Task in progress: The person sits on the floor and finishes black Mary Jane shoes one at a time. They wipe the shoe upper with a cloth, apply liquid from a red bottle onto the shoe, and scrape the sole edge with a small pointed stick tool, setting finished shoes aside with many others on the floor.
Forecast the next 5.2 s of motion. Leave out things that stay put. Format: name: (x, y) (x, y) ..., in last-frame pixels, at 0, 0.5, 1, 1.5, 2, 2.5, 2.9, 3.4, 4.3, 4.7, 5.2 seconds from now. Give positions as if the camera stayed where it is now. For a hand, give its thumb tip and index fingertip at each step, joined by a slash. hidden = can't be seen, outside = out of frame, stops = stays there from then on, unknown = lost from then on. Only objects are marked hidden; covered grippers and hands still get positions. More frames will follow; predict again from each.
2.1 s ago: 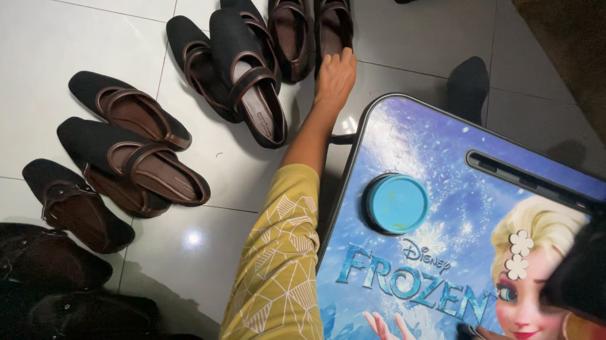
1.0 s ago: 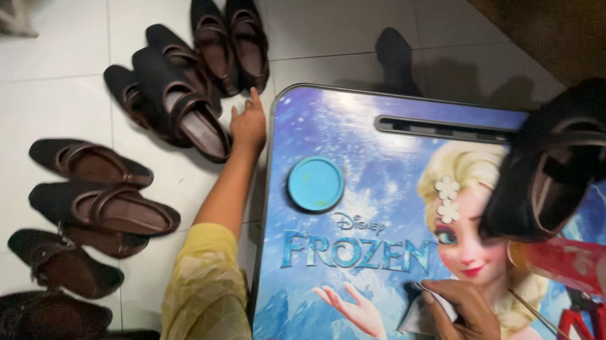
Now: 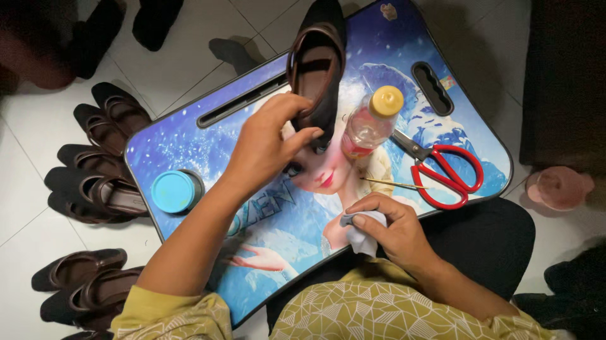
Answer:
black Mary Jane shoe with wide strap: (317, 68) (270, 210) (287, 223) (296, 217) (311, 253) (311, 254) (333, 262) (348, 264) (346, 242) (353, 235) (352, 231)
small grey cloth: (363, 231) (364, 221) (368, 195) (362, 199) (339, 213) (327, 230) (363, 208) (363, 230) (325, 231) (352, 213) (342, 258)
left hand: (315, 141)/(308, 116) (307, 301)/(292, 282) (304, 307)/(287, 288) (294, 173)/(261, 155) (293, 224)/(275, 209) (238, 208)/(272, 188) (293, 249)/(308, 206) (325, 239)/(324, 204) (312, 153)/(318, 142) (338, 167)/(327, 153) (343, 155)/(323, 157)
right hand: (358, 222)/(352, 217) (353, 218)/(351, 202) (371, 182)/(380, 160) (373, 175)/(375, 168) (335, 217)/(335, 205) (319, 226)/(320, 217) (358, 202)/(362, 193) (354, 223)/(356, 217) (320, 235)/(318, 227) (340, 214)/(341, 206) (347, 260)/(344, 252)

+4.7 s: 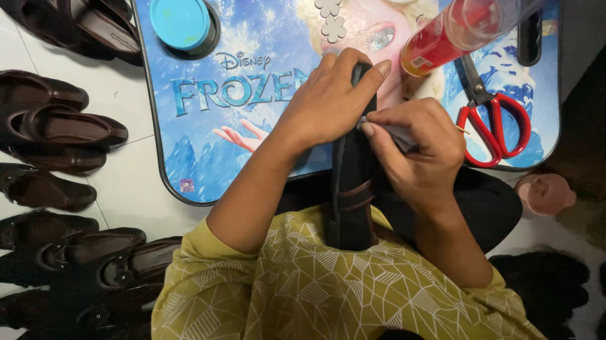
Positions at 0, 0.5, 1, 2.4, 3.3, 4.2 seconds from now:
black Mary Jane shoe with wide strap: (353, 165) (354, 162) (355, 165) (356, 163) (354, 155) (316, 96)
small grey cloth: (383, 130) (351, 175) (384, 189) (436, 153) (379, 212) (402, 193)
left hand: (381, 80)/(370, 63) (395, 65)/(362, 67) (382, 65)/(358, 69) (390, 59)/(360, 68) (341, 57)/(326, 47) (310, 153)/(296, 120)
right hand: (368, 128)/(376, 118) (354, 179)/(356, 168) (388, 175)/(393, 169) (415, 153)/(421, 152) (366, 215)/(367, 211) (386, 203)/(397, 197)

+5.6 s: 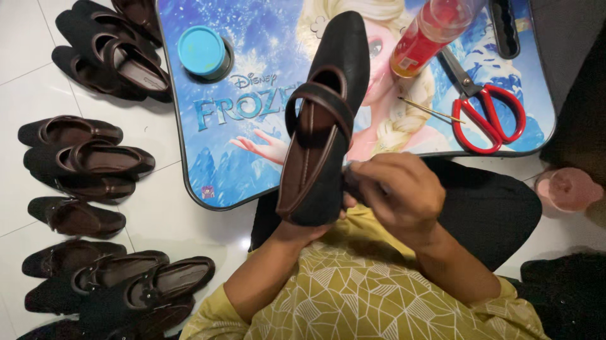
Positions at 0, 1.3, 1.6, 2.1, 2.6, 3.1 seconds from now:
black Mary Jane shoe with wide strap: (324, 123) (318, 129) (321, 136) (319, 138) stops
small grey cloth: (354, 179) (380, 114) stops
thin pointed stick tool: (431, 111) (389, 186) (361, 192) (354, 200) (354, 198) (348, 203)
left hand: (312, 172)/(339, 166) (314, 173)/(293, 137) (319, 175)/(287, 134) stops
right hand: (365, 177)/(366, 169) (399, 192)/(403, 182) (374, 199)/(372, 190) (367, 204)/(361, 197) (362, 204)/(359, 195) (359, 207)/(353, 202)

